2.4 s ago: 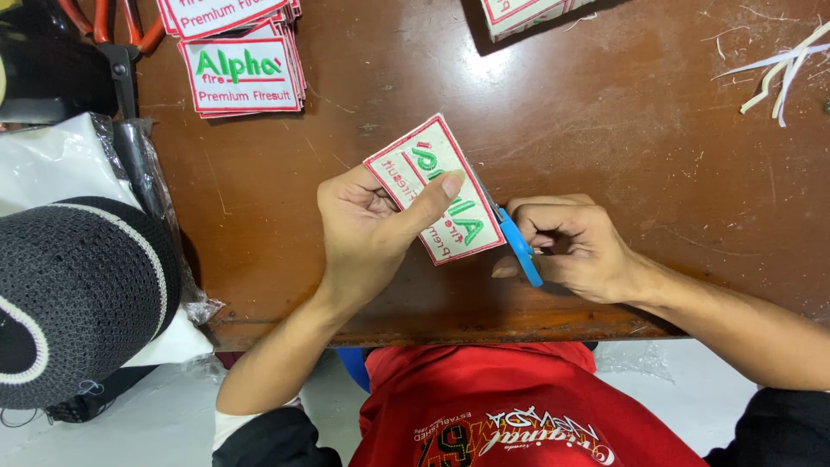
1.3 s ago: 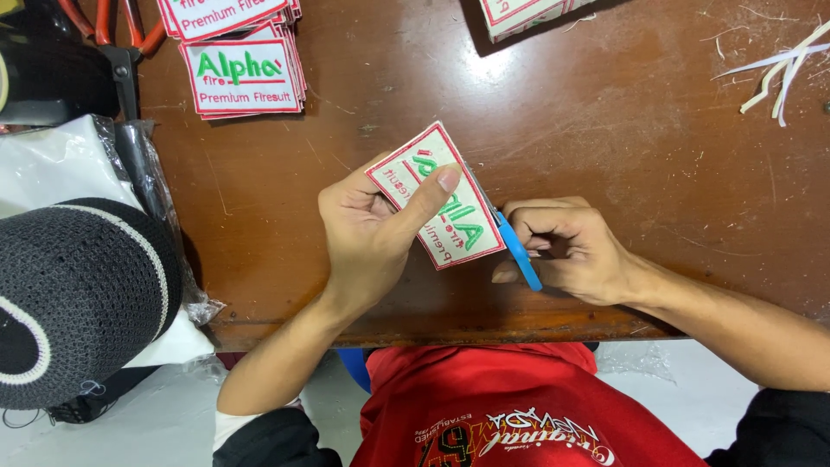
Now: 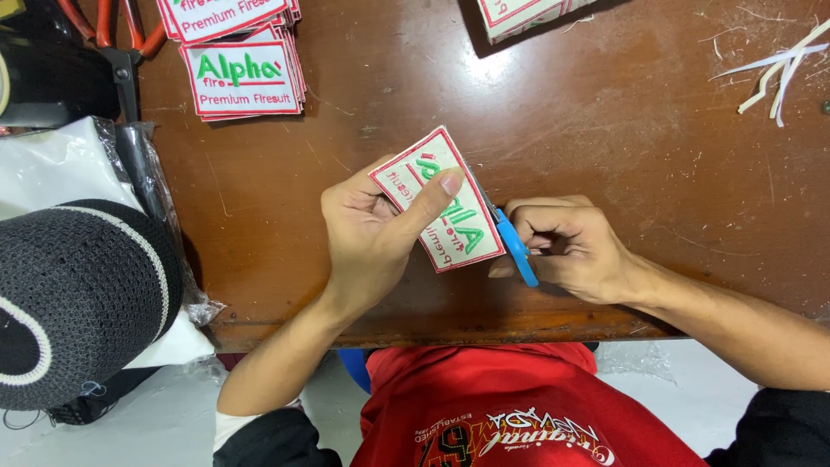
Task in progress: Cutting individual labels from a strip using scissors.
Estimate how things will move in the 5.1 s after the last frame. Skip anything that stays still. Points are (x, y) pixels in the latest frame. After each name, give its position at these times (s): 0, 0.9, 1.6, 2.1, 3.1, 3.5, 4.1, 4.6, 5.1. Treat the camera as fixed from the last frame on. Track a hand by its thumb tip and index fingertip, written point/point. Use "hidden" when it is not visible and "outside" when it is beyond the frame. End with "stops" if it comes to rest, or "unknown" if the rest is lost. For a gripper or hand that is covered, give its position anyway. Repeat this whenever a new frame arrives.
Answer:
red-bordered embroidered Alpha label: (438, 198) (440, 199) (443, 205) (442, 205) (445, 205) (449, 209) (451, 210) (451, 210) (447, 216)
right hand: (487, 273)/(539, 261) (487, 270)/(535, 261) (486, 278)/(528, 265) (488, 269)/(539, 260) (497, 261)/(540, 260) (489, 278)/(537, 260) (488, 277)/(531, 263) (510, 261)/(542, 259) (485, 276)/(531, 266)

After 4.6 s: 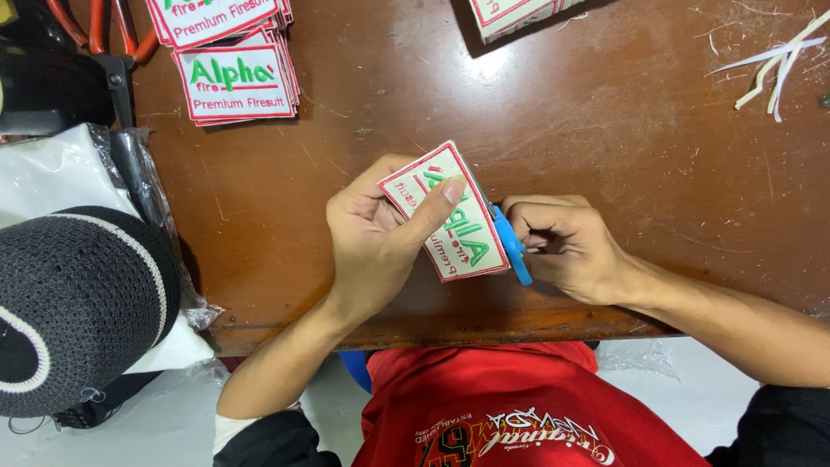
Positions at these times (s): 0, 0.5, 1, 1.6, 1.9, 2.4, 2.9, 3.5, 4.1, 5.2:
red-bordered embroidered Alpha label: (445, 211) (440, 218) (442, 218) (446, 221) (444, 221) (446, 223) (447, 223) (451, 225) (450, 227) (440, 195)
small blue-handled scissors: (503, 228) (500, 234) (500, 233) (503, 232) (502, 230) (503, 229) (503, 231) (503, 230) (505, 230) (561, 150)
left hand: (455, 186)/(446, 185) (445, 181)/(435, 195) (445, 181)/(434, 198) (450, 184)/(439, 200) (451, 185)/(437, 201) (453, 186)/(442, 199) (454, 187)/(444, 199) (460, 189)/(445, 204) (460, 191)/(449, 203) (440, 181)/(436, 173)
right hand: (507, 261)/(538, 260) (482, 277)/(527, 267) (490, 268)/(532, 266) (511, 260)/(538, 261) (509, 262)/(538, 263) (505, 262)/(536, 263) (514, 259)/(539, 260) (516, 259)/(542, 260) (514, 258)/(539, 261) (552, 186)/(602, 178)

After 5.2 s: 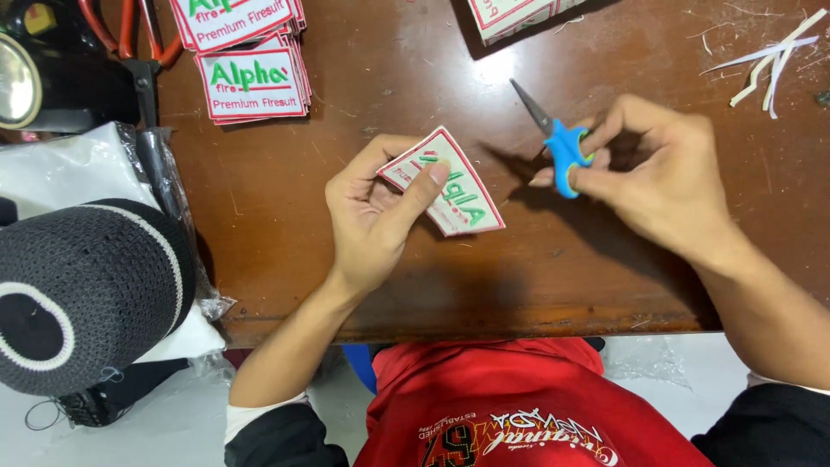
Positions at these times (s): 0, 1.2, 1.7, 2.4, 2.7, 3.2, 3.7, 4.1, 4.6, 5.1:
red-bordered embroidered Alpha label: (441, 183) (502, 195) (519, 174) (471, 189) (451, 182) (465, 182) (488, 206) (464, 226) (415, 210) (406, 218)
small blue-handled scissors: (559, 143) (598, 154) (595, 143) (581, 139) (570, 141) (577, 152) (566, 174) (527, 210) (521, 215) (522, 244)
left hand: (441, 169)/(438, 161) (502, 240)/(524, 244) (453, 195)/(507, 189) (476, 195)/(458, 144) (460, 186)/(444, 148) (461, 190)/(459, 188) (503, 233)/(517, 218) (510, 243)/(488, 225) (448, 201)/(442, 196) (439, 204)/(437, 209)
right hand: (550, 178)/(598, 168) (565, 199)/(600, 187) (560, 187)/(614, 178) (546, 183)/(591, 175) (538, 186)/(579, 178) (547, 208)/(588, 192) (541, 216)/(590, 205) (527, 238)/(557, 221) (517, 258)/(530, 238) (516, 290)/(533, 261)

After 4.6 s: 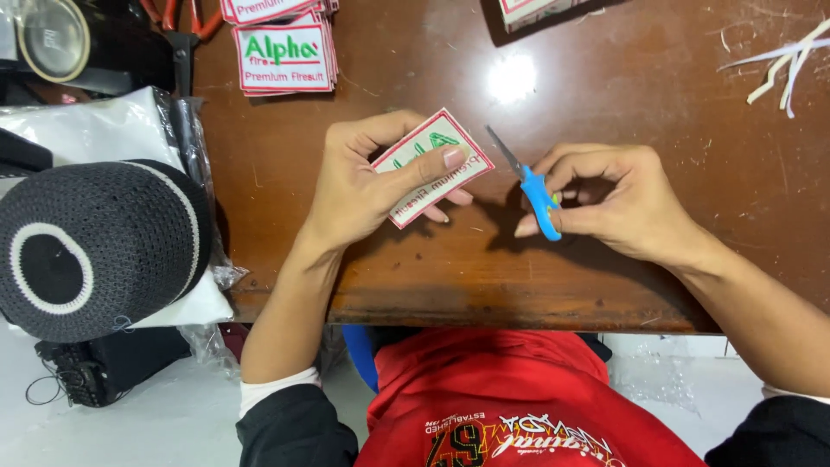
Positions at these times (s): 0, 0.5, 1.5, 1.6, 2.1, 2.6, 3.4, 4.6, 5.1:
small blue-handled scissors: (533, 189) (533, 216) (522, 209) stops
left hand: (463, 158)/(458, 157) (454, 158)/(452, 168) (458, 155)/(457, 168) (458, 154)/(457, 168) (456, 154)/(457, 165) (456, 153)/(456, 167) (458, 156)/(460, 170) (465, 160)/(464, 173) (467, 164)/(468, 178)
right hand: (527, 233)/(541, 213) (524, 260)/(543, 233) (516, 253)/(552, 239) (517, 253)/(552, 241) (516, 250)/(555, 238) (516, 256)/(554, 240) (511, 253)/(552, 236) (508, 252)/(556, 235) (512, 258)/(553, 240)

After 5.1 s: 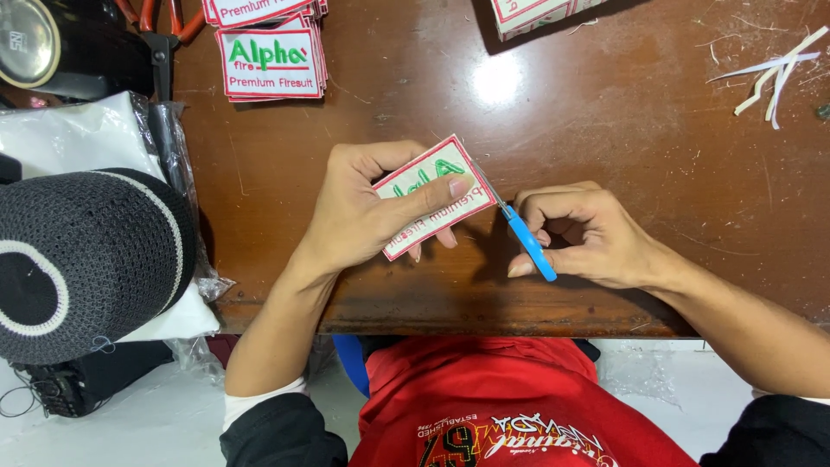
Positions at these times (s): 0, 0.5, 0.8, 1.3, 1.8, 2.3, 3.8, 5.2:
red-bordered embroidered Alpha label: (427, 196) (429, 197) (431, 200) (434, 198) (434, 201) (436, 203) (443, 209) (445, 212)
right hand: (510, 272)/(550, 253) (510, 272)/(550, 253) (506, 268)/(552, 251) (510, 270)/(553, 252) (507, 265)/(554, 248) (506, 266)/(550, 250) (509, 270)/(549, 253) (507, 251)/(558, 242)

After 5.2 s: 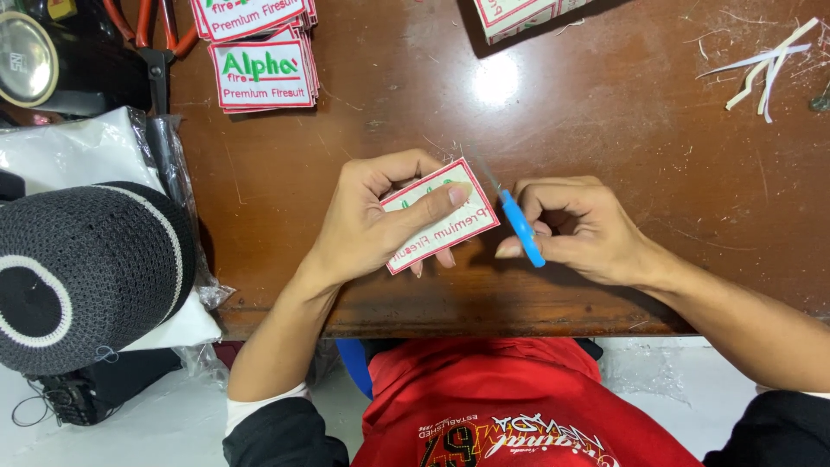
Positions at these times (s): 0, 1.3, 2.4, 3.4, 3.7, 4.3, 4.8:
red-bordered embroidered Alpha label: (433, 215) (416, 157) (398, 133) (385, 132) stops
small blue-handled scissors: (514, 213) (529, 196) (516, 221) (510, 228) stops
left hand: (464, 194)/(460, 203) (416, 136)/(409, 114) (445, 171)/(435, 150) (437, 163)/(432, 159) (435, 163)/(429, 158) (439, 163)/(438, 159) (443, 167)/(439, 163)
right hand: (498, 252)/(548, 242) (513, 243)/(542, 238) (502, 266)/(548, 251) (498, 272)/(543, 255) (497, 269)/(543, 255) (498, 275)/(545, 254) (497, 277)/(543, 253)

